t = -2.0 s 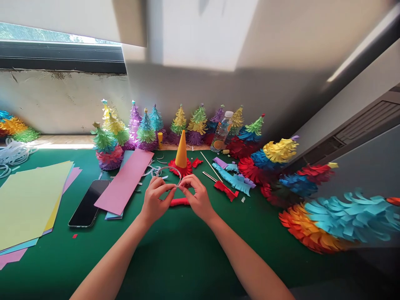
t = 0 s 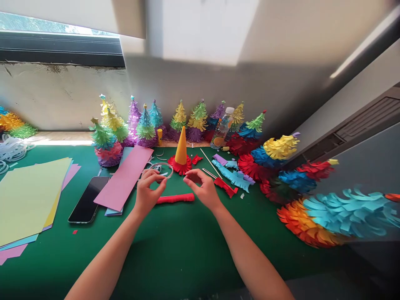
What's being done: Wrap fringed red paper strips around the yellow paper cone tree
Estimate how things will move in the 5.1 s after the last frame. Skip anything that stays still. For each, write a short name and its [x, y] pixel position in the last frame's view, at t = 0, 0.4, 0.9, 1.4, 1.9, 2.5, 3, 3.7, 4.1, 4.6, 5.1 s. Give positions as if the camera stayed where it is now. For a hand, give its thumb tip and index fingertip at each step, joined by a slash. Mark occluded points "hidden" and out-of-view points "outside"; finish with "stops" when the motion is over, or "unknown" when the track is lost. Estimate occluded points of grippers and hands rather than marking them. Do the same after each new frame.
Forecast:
thin white tape roll: [161, 172] [169, 178] [177, 174] [174, 175] [150, 178] [158, 167] [158, 167] [158, 167] [158, 167] [153, 165] [137, 156]
long pink paper sheet: [124, 178] [124, 178] [124, 178] [124, 178] [124, 178] [124, 178] [115, 175] [108, 171] [100, 170] [102, 170] [96, 178]
stack of blue and purple paper strips: [114, 212] [114, 212] [114, 212] [114, 212] [114, 212] [114, 212] [114, 212] [114, 212] [114, 212] [105, 196] [108, 200]
left hand: [166, 179]/[167, 182] [176, 189]/[175, 193] [167, 181]/[169, 172] [165, 177]/[163, 174] [155, 176]/[150, 173] [154, 174]/[153, 173] [142, 176]/[144, 168] [137, 165]/[136, 164] [134, 160]/[134, 160] [137, 159]/[136, 156] [136, 153]/[134, 149]
right hand: [183, 180]/[185, 175] [180, 182]/[182, 177] [186, 176]/[189, 172] [182, 179]/[184, 173] [184, 178]/[184, 171] [183, 179]/[184, 171] [181, 182]/[181, 175] [180, 184]/[177, 179] [160, 182]/[157, 174] [151, 173]/[151, 167] [151, 165]/[147, 158]

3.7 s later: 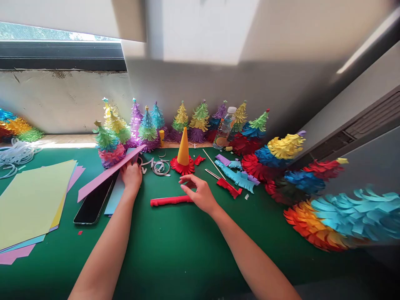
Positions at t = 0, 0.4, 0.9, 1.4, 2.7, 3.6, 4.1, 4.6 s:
thin white tape roll: [161, 168] [161, 168] [156, 166] [139, 158] [176, 172] [180, 177] [172, 175] [174, 175]
long pink paper sheet: [111, 172] [104, 172] [107, 172] [101, 180] [112, 179] stops
left hand: [139, 167]/[139, 166] [137, 162]/[137, 162] [139, 161]/[139, 158] [138, 155]/[137, 151] [176, 188]/[184, 184] [174, 187]/[177, 178] [178, 190]/[184, 185] [179, 190]/[186, 186]
right hand: [182, 186]/[180, 181] [163, 183]/[160, 175] [153, 175]/[153, 169] [153, 167]/[150, 159] [185, 185]/[189, 175] [193, 182]/[187, 178] [187, 186]/[185, 179] [187, 185]/[187, 177]

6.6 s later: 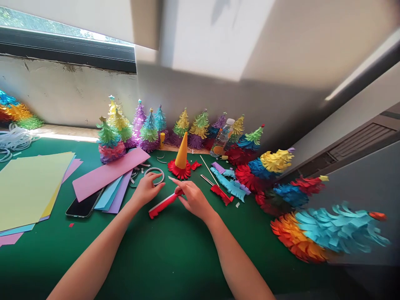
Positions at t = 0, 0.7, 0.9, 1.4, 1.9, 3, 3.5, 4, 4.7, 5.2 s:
long red fringed paper strip: [165, 203] [168, 186] [168, 187] [168, 190] [168, 191] [174, 191] [175, 192] [175, 191] [179, 188] [184, 180]
left hand: [165, 183]/[164, 176] [171, 189]/[171, 189] [170, 189]/[171, 189] [170, 191]/[177, 189] [171, 191]/[176, 191] [175, 194]/[180, 194] [175, 194]/[180, 194] [175, 194]/[179, 195] [174, 190]/[170, 189] [167, 185]/[170, 182]
right hand: [179, 194]/[171, 179] [185, 185]/[185, 185] [184, 187]/[183, 188] [184, 188]/[184, 179] [183, 187]/[182, 190] [182, 185]/[181, 186] [182, 185]/[183, 185] [182, 185]/[183, 185] [191, 179]/[196, 176] [209, 171]/[212, 170]

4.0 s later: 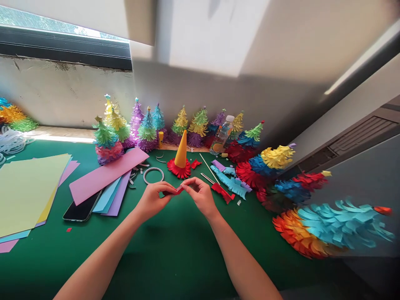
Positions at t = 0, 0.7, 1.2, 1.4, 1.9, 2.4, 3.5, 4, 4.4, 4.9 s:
long red fringed paper strip: [176, 192] [179, 188] [185, 179] [185, 176] [180, 175] stops
left hand: [175, 194]/[180, 195] [174, 190]/[171, 189] [167, 185]/[170, 182] [170, 187]/[172, 182] [177, 190]/[174, 184] [175, 192]/[173, 185] [174, 194]/[173, 189] stops
right hand: [183, 185]/[184, 185] [191, 179]/[197, 175] [210, 170]/[213, 169] [205, 174]/[212, 166] [178, 190]/[174, 188] [176, 192]/[174, 191] stops

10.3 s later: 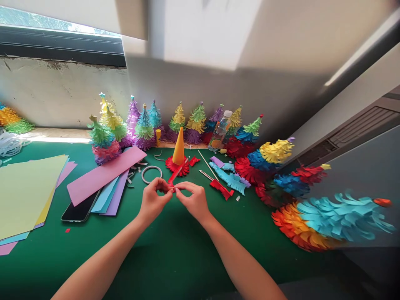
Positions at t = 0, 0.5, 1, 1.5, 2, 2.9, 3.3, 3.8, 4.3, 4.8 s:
long red fringed paper strip: [176, 174] [176, 174] [177, 174] [176, 174] [176, 174] [188, 180] [184, 188] [179, 194] [182, 189] [182, 185]
white tape backing strip: hidden hidden hidden hidden hidden [197, 173] [225, 160] [139, 166] hidden hidden
left hand: [173, 190]/[168, 189] [172, 191]/[169, 190] [172, 191]/[169, 190] [172, 191]/[169, 189] [173, 189]/[167, 187] [171, 193]/[168, 189] [170, 197]/[169, 192] [169, 200]/[169, 195] [165, 199]/[167, 193] [164, 196]/[164, 190]
right hand: [177, 189]/[173, 190] [175, 191]/[172, 191] [178, 189]/[173, 190] [176, 191]/[171, 190] [176, 190]/[172, 189] [205, 168]/[205, 169] [228, 163]/[228, 163] [144, 167]/[146, 167] [200, 177]/[192, 170] [199, 173]/[196, 170]

